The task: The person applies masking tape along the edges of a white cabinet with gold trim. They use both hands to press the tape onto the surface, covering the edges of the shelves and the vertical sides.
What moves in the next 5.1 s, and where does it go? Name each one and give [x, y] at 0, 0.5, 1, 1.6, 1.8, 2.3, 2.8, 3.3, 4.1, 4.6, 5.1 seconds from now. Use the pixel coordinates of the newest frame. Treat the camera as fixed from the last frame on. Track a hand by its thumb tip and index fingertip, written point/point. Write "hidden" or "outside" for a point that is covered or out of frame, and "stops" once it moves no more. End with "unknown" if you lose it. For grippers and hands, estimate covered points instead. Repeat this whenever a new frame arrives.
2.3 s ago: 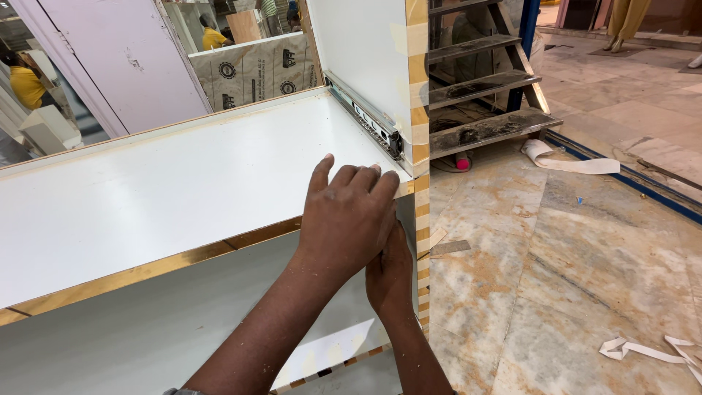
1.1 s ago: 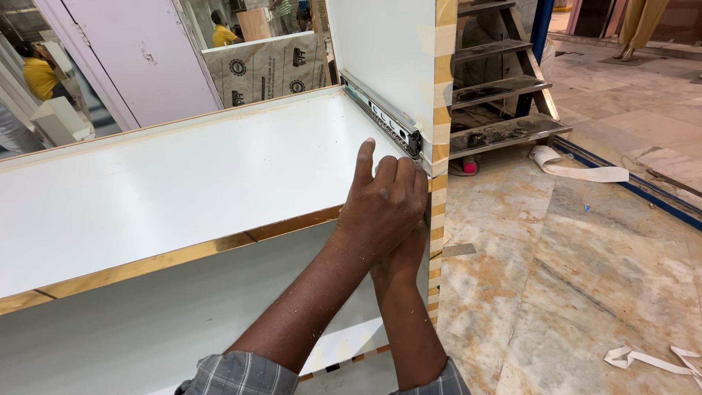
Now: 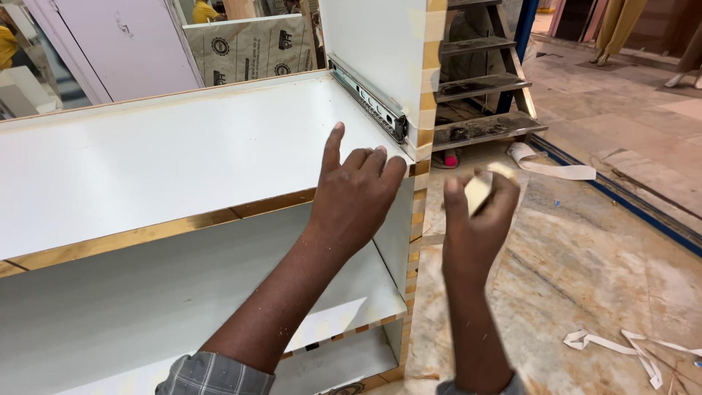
roll of cream masking tape: [479, 192] [449, 164] [443, 158] [445, 162] [441, 172] [451, 171] [452, 176] [494, 198] [364, 237] [400, 217] [395, 221]
left hand: [382, 171]/[390, 166] [385, 162]/[388, 157] [384, 158]/[382, 158] [382, 161]/[381, 166] [381, 162]/[389, 151] [403, 153]/[398, 145] [407, 154]/[395, 147] [322, 178]/[325, 164] [361, 243]/[343, 215] [370, 197]/[374, 162] [321, 205]/[320, 177]
right hand: [448, 187]/[475, 177] [422, 158]/[445, 143] [417, 157]/[440, 134] [416, 155]/[440, 135] [430, 150]/[445, 137] [435, 157]/[451, 142] [439, 164]/[457, 147] [499, 174]/[504, 157] [361, 247]/[358, 210] [392, 221]/[397, 186] [387, 218]/[390, 187]

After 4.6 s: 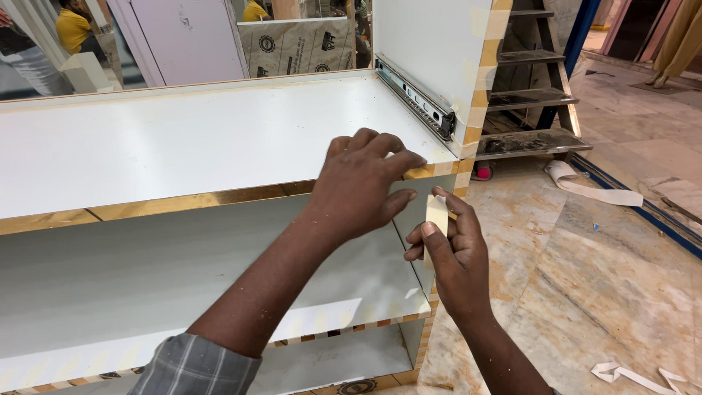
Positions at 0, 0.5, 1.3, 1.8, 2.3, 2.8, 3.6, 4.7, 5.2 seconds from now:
roll of cream masking tape: [435, 223] [429, 226] [393, 239] [402, 235] [395, 229] [389, 228] [382, 215] hidden hidden
left hand: [408, 200]/[415, 166] [359, 203]/[361, 176] [381, 237]/[360, 187] [401, 222]/[391, 182] [397, 177]/[399, 158] [398, 151]/[403, 133] [392, 143]/[396, 131] [396, 166]/[385, 159] [387, 165]/[385, 162]
right hand: [428, 226]/[435, 192] [423, 222]/[427, 193] [384, 260]/[391, 211] [396, 249]/[413, 195] [396, 218]/[399, 195] [399, 206]/[395, 190] [392, 190]/[379, 192] [391, 176]/[397, 159] [395, 184]/[393, 171]

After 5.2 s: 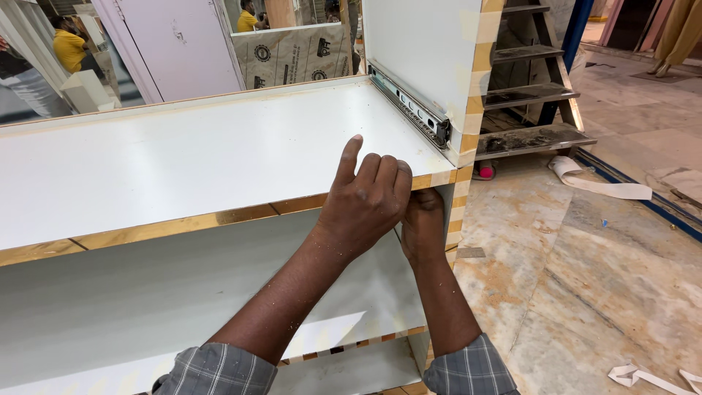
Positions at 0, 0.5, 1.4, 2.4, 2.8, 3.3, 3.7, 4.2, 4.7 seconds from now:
roll of cream masking tape: hidden hidden [354, 270] [364, 261] [357, 256] [355, 253] [352, 241] [351, 225] [354, 211]
left hand: [391, 175]/[389, 173] [393, 172]/[388, 180] [356, 259]/[345, 247] [366, 168]/[345, 168] [368, 171]/[347, 173] [369, 170]/[351, 171] [368, 164]/[351, 165] [366, 161]/[350, 159] [366, 164]/[345, 161]
right hand: [401, 192]/[398, 179] [382, 186]/[369, 185] [347, 286]/[351, 241] [371, 223]/[369, 227] [366, 218]/[361, 223] [369, 216]/[363, 220] [368, 202]/[362, 201] [364, 192]/[364, 175] [363, 186]/[364, 173]

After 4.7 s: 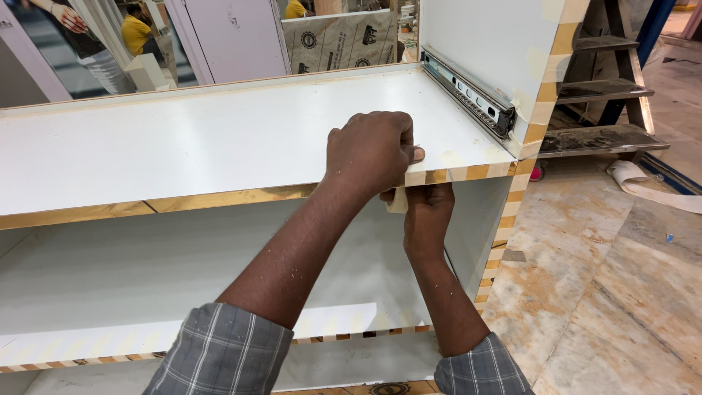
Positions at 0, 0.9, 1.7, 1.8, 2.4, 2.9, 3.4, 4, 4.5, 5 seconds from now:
roll of cream masking tape: [398, 201] hidden [379, 231] [388, 241] [377, 249] [382, 252] [376, 231] [370, 223] [376, 209] [381, 209]
left hand: [417, 153]/[396, 148] [406, 165]/[405, 167] [367, 185]/[359, 177] [337, 198]/[328, 180] [380, 247]/[366, 235] [388, 170]/[371, 174] [388, 158]/[373, 157] [392, 154]/[378, 149] [393, 151]/[377, 147] [378, 149]/[362, 130]
right hand: [410, 176]/[412, 163] [415, 179]/[415, 168] [401, 199]/[395, 197] [407, 215]/[402, 212] [368, 268]/[378, 226] [392, 237]/[395, 216] [387, 210]/[386, 195] [385, 195]/[380, 200] [399, 182]/[394, 176] [396, 186]/[395, 181]

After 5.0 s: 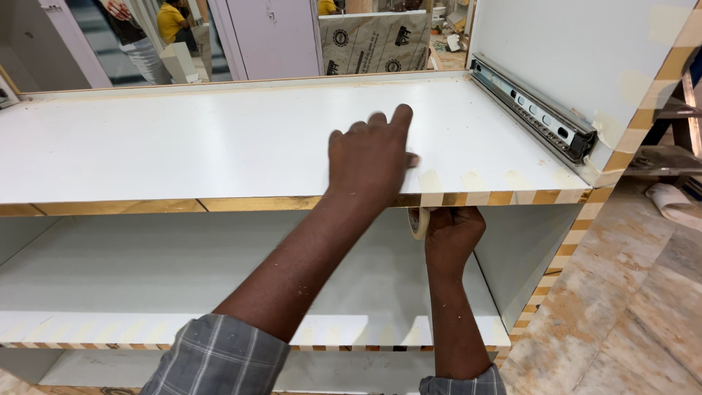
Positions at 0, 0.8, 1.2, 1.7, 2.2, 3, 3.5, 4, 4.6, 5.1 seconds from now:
roll of cream masking tape: [418, 222] hidden hidden [418, 250] [405, 262] [384, 269] [395, 267] [388, 248] [385, 247] [388, 234]
left hand: [422, 160]/[404, 138] [417, 179]/[421, 174] [420, 175]/[419, 176] [416, 194]/[415, 185] [355, 210]/[345, 177] [378, 252]/[366, 246] [400, 186]/[387, 187] [395, 167]/[380, 164] stops
right hand: [435, 197]/[435, 192] [432, 199]/[430, 193] [419, 190]/[406, 187] [428, 222]/[433, 208] [410, 237]/[417, 221] [375, 278]/[378, 229] [399, 243]/[402, 220] [393, 222]/[394, 207] [392, 218]/[388, 208] [394, 204]/[408, 187]

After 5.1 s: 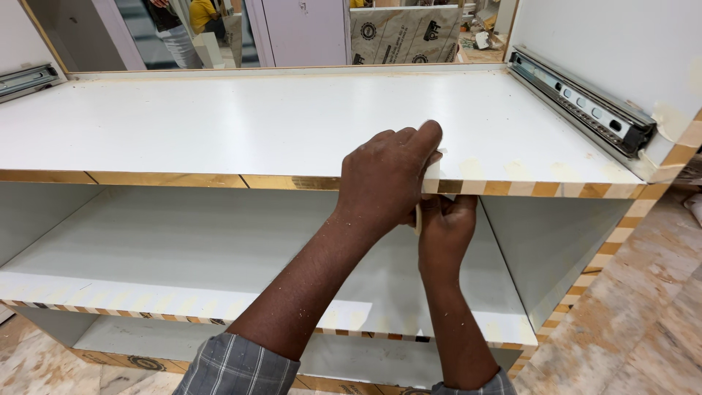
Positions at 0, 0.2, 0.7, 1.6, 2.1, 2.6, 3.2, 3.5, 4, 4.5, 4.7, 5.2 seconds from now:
roll of cream masking tape: [419, 218] [417, 212] [415, 211] [394, 234] [382, 248] [364, 256] [375, 258] [375, 242] [373, 238] [374, 228] [374, 218] [377, 205]
left hand: [436, 152]/[425, 146] [435, 156]/[421, 152] [434, 179]/[430, 150] [426, 168]/[427, 158] [419, 184]/[423, 161] [368, 243]/[359, 226] [386, 170]/[372, 169] [390, 159]/[377, 156] [394, 159]/[385, 153] [394, 152]/[384, 147] [393, 148]/[381, 145] [394, 149]/[380, 129]
right hand: [427, 190]/[442, 174] [427, 186]/[439, 169] [425, 183]/[432, 170] [433, 182]/[426, 173] [372, 237]/[384, 212] [354, 266]/[377, 213] [382, 235]/[378, 221] [386, 215]/[379, 212] [388, 211]/[380, 212] [386, 199]/[377, 201] [386, 188]/[379, 191] [386, 185]/[377, 180]

